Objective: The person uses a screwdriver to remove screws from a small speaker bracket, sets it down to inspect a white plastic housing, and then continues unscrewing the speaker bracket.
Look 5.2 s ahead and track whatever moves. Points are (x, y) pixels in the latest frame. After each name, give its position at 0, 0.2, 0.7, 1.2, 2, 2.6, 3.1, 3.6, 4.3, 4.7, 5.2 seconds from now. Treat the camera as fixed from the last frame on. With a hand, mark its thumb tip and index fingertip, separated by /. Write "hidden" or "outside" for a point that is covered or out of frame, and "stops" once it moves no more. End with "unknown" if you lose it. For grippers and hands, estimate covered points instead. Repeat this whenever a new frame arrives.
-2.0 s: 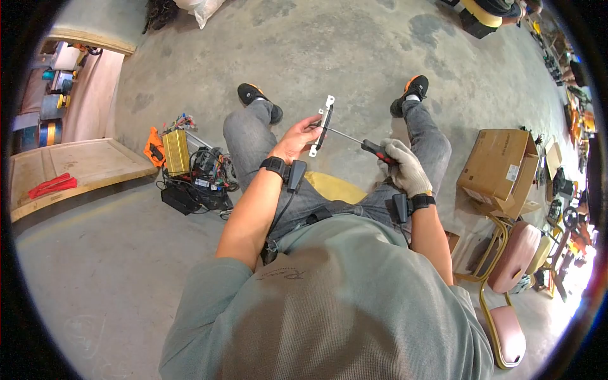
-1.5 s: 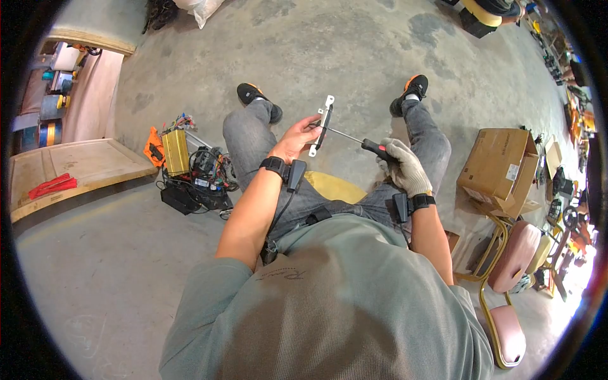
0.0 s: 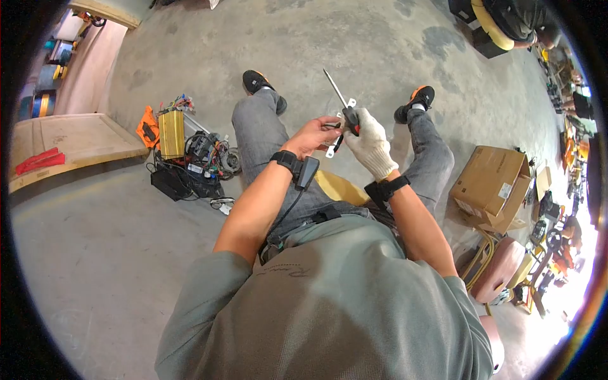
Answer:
black and red screwdriver: (346, 107) (345, 108) (345, 110) (373, 109) (387, 132) (382, 146) (379, 150) stops
white and black speaker bracket with cable: (340, 129) (340, 130) (340, 131) (330, 112) (333, 112) (337, 117) stops
left hand: (339, 132)/(341, 122) (341, 135)/(342, 122) (341, 137)/(337, 122) (330, 116)/(331, 112) (331, 119)/(333, 109) (335, 124)/(337, 113) stops
right hand: (347, 129)/(352, 120) (347, 129)/(353, 120) (347, 131)/(354, 120) (362, 128)/(369, 126) (398, 146)/(397, 136) (407, 149)/(401, 146) (401, 155)/(396, 150) stops

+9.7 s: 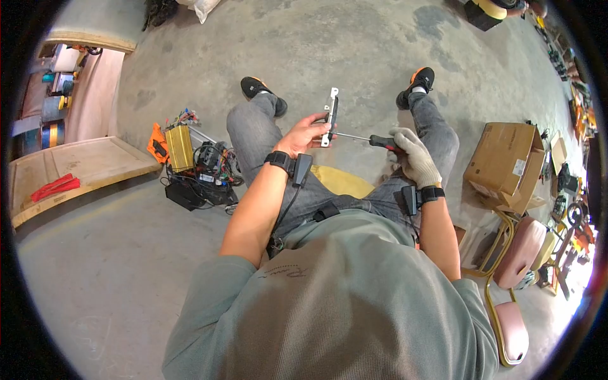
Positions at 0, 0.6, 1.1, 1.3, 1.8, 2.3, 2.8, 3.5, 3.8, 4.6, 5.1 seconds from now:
black and red screwdriver: (371, 140) (373, 138) (372, 140) (371, 141) (377, 136) (405, 121) (394, 125) (401, 122) (400, 121) (407, 129) (405, 129)
white and black speaker bracket with cable: (331, 118) (331, 118) (331, 118) (332, 119) (330, 119) (347, 129) (358, 138) (365, 115) (365, 115) (373, 120) (371, 126)
right hand: (397, 139)/(391, 135) (401, 132)/(394, 130) (401, 135)/(394, 131) (397, 139)/(392, 135) (402, 135)/(395, 131) (393, 131)/(388, 120) (384, 132)/(377, 126) (391, 129)/(386, 122) (389, 131)/(384, 122) (392, 134)/(392, 129) (392, 135)/(392, 129)

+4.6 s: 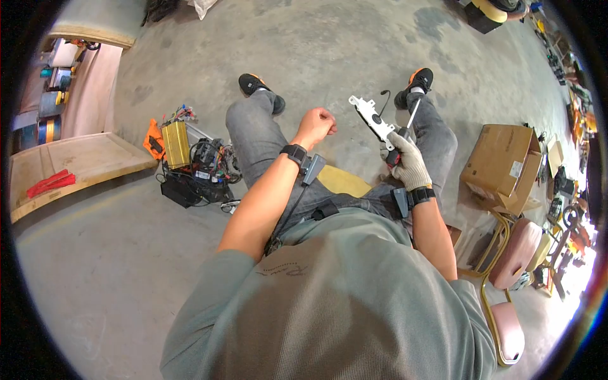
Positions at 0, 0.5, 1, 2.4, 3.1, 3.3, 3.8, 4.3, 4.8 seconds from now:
black and red screwdriver: (407, 129) (404, 129) (392, 127) (384, 121) (378, 126) stops
white and black speaker bracket with cable: (373, 120) (371, 125) (369, 124) (337, 122) (324, 125) stops
left hand: (332, 120)/(333, 120) (328, 120)/(330, 103) (359, 121)/(364, 103) (328, 102)/(342, 94) (325, 112)/(329, 99) (331, 119)/(334, 102) (334, 126)/(337, 105) stops
right hand: (392, 134)/(391, 128) (391, 134)/(391, 129) (388, 136)/(376, 133) (375, 134)/(375, 135) (400, 136)/(395, 128) (405, 130)/(398, 129) (400, 133)/(396, 128) (403, 130)/(395, 136) (408, 128)/(399, 127)

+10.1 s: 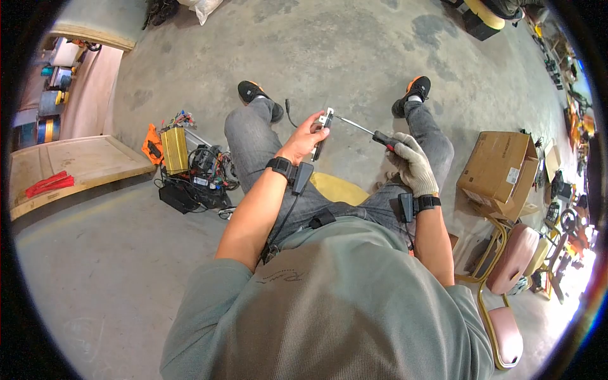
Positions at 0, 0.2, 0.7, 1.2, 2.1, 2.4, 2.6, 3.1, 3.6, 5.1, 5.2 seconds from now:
white and black speaker bracket with cable: (322, 134) (312, 131) (316, 129) (310, 130) (326, 133) stops
left hand: (328, 129)/(327, 116) (323, 125)/(323, 123) (326, 130)/(327, 127) (324, 132)/(322, 131) (331, 133)/(334, 128) (334, 134)/(334, 129) (335, 136)/(336, 130) (336, 138)/(336, 132) (336, 140)/(335, 133) (331, 129)/(334, 130) (331, 130)/(334, 131)

